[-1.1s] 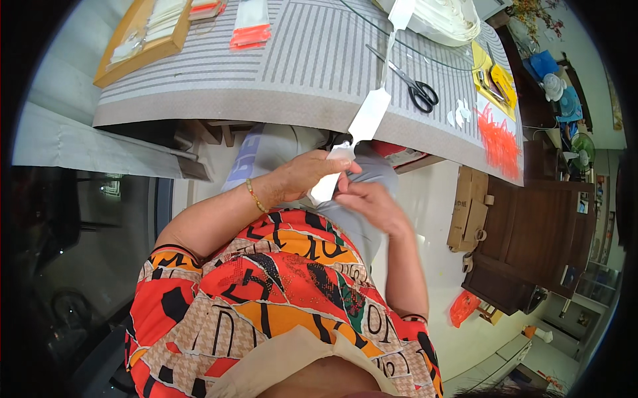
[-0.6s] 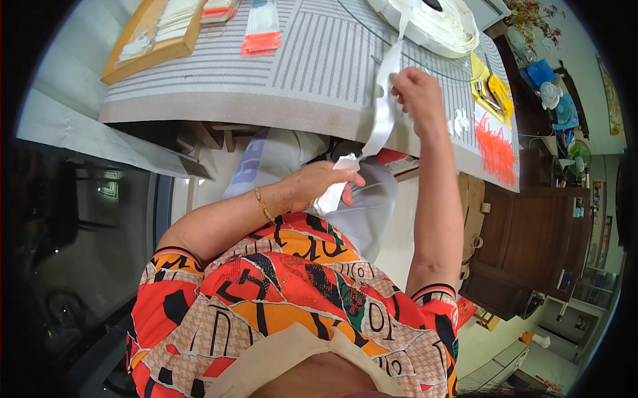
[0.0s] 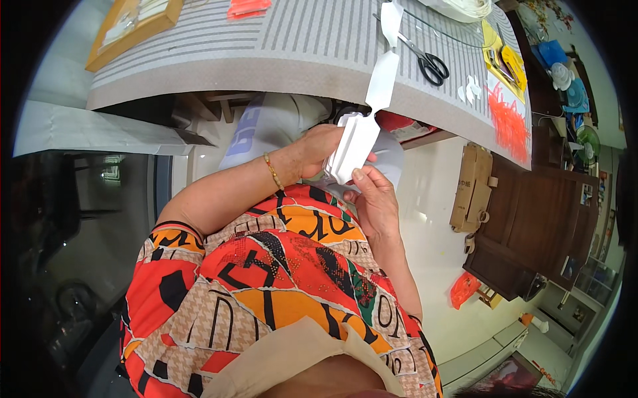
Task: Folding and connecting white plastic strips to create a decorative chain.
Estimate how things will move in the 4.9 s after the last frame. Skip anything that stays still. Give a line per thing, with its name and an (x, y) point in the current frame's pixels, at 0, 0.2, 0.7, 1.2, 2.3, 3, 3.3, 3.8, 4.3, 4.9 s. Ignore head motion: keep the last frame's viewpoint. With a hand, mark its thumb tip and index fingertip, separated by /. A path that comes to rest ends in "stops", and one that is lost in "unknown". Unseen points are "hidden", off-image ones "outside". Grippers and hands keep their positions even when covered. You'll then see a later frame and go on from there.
white segmented ribbon strip with folded end: (359, 134) (360, 132) (369, 131) (374, 128) (369, 125) (371, 134) (358, 116) (357, 109) (369, 120) (368, 112)
left hand: (359, 131)/(371, 140) (365, 134)/(375, 146) (375, 134)/(391, 143) (373, 142)/(375, 152) (371, 137)/(361, 145) (363, 152)/(356, 159) (352, 128)/(348, 130) (354, 125)/(346, 127) (365, 134)/(363, 143) (361, 126)/(363, 133)
right hand: (357, 171)/(353, 171) (354, 171)/(349, 171) (359, 167)/(356, 150) (380, 151)/(373, 136) (372, 140)/(374, 115) (369, 147)/(360, 118) (354, 135)/(350, 104) (352, 117)/(349, 93) (362, 134)/(347, 111) (372, 125)/(360, 99)

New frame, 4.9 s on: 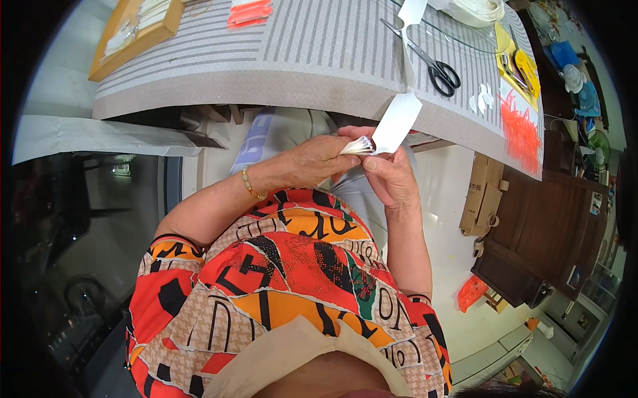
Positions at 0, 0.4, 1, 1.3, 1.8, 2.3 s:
white segmented ribbon strip with folded end: (363, 146) (361, 154) (362, 147) (365, 145) (362, 144) (357, 165)
left hand: (355, 161)/(358, 165) (353, 171)/(354, 176) (349, 160)/(348, 158) (348, 152)/(347, 148) (359, 159)/(354, 163) (357, 183)/(359, 190)
right hand: (365, 163)/(355, 132) (365, 163)/(358, 144) (368, 145)/(355, 132) (367, 134)/(353, 124) (369, 141)/(353, 128) (369, 171)/(353, 150)

